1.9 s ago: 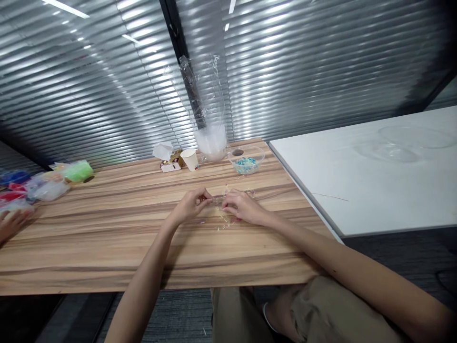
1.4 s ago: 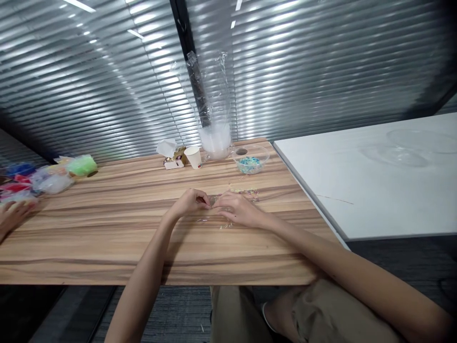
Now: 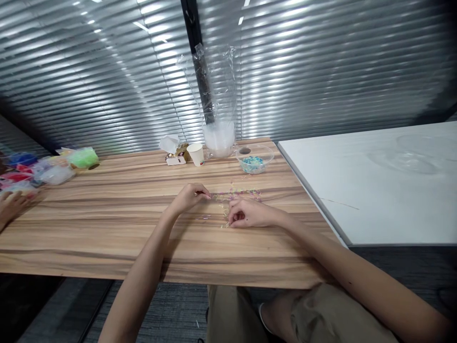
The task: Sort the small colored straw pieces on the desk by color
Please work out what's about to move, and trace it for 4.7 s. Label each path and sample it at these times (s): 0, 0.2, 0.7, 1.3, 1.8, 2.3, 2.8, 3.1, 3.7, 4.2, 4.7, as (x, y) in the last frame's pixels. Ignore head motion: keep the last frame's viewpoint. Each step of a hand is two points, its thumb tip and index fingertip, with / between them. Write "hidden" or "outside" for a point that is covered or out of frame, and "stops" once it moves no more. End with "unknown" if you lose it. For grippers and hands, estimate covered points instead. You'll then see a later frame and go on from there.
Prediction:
pink straw piece: hidden hidden hidden hidden (232, 196) (242, 211) (242, 214) stops
purple straw piece: hidden (210, 201) (206, 215) hidden hidden hidden hidden hidden hidden hidden hidden
left hand: (209, 195)/(210, 199) (211, 200)/(211, 202) (207, 214)/(207, 215) (226, 204)/(225, 209) (215, 205)/(210, 209) (207, 213)/(205, 213) (213, 204)/(211, 205) (225, 199)/(226, 200) (228, 202)/(227, 203) (212, 207)/(210, 207) (216, 206)/(213, 207)
right hand: (233, 226)/(233, 228) (231, 226)/(232, 228) (227, 223)/(230, 228) (228, 203)/(225, 205) (232, 198)/(231, 198) (247, 212)/(244, 213) (247, 210)/(243, 215) (240, 200)/(237, 203) (227, 203)/(225, 204) (233, 194)/(230, 194) (237, 192)/(233, 190)

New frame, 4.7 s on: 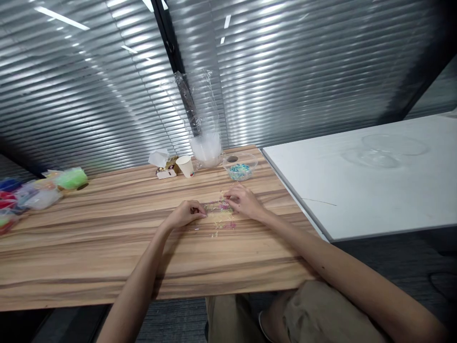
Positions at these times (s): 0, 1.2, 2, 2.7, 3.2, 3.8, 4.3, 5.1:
left hand: (207, 216)/(205, 218) (205, 204)/(207, 205) (220, 211)/(223, 212) (204, 202)/(205, 204) (202, 203)/(204, 204) (203, 212)/(204, 213) (201, 225)/(203, 225) (217, 200)/(218, 200)
right hand: (226, 200)/(223, 199) (226, 213)/(222, 212) (226, 211)/(225, 210) (225, 202)/(225, 205) (222, 207)/(222, 209) (207, 229)/(203, 235) (205, 227)/(203, 231) (224, 197)/(221, 198)

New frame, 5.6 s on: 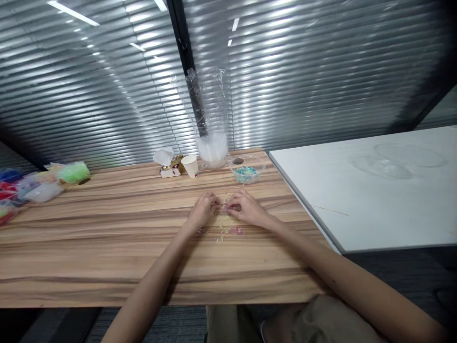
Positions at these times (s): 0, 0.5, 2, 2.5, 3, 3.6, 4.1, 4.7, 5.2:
left hand: (218, 204)/(221, 207) (214, 198)/(217, 200) (212, 216)/(213, 216) (212, 229)/(210, 229) (212, 216)/(213, 218) (221, 212)/(222, 211) (210, 205)/(213, 205) (210, 204)/(213, 205) (219, 201)/(220, 199)

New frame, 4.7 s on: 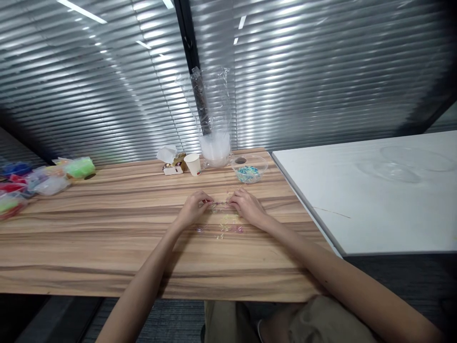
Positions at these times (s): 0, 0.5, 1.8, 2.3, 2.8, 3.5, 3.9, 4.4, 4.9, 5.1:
left hand: (211, 202)/(215, 203) (220, 199)/(222, 197) (222, 206)/(220, 209) (221, 205)/(219, 209) (222, 205)/(221, 210) stops
right hand: (231, 203)/(229, 205) (230, 200)/(227, 203) (226, 203)/(223, 203) (227, 203)/(225, 205) (226, 204)/(219, 202) (226, 206)/(216, 199) stops

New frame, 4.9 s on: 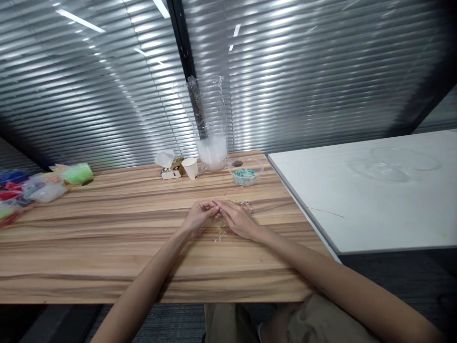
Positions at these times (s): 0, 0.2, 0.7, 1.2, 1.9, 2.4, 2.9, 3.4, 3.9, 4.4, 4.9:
left hand: (223, 208)/(220, 213) (222, 208)/(220, 214) (221, 209)/(219, 213) (222, 209)/(218, 215) (221, 208)/(217, 215) (213, 204)/(209, 207) (208, 216)/(204, 217) (204, 214)/(202, 215) (201, 217)/(200, 219) stops
right hand: (222, 211)/(211, 201) (221, 211)/(211, 202) (219, 213)/(209, 202) (219, 215)/(210, 203) (219, 215)/(210, 203) (218, 216)/(210, 205) (218, 217)/(211, 205) (218, 218)/(210, 208) stops

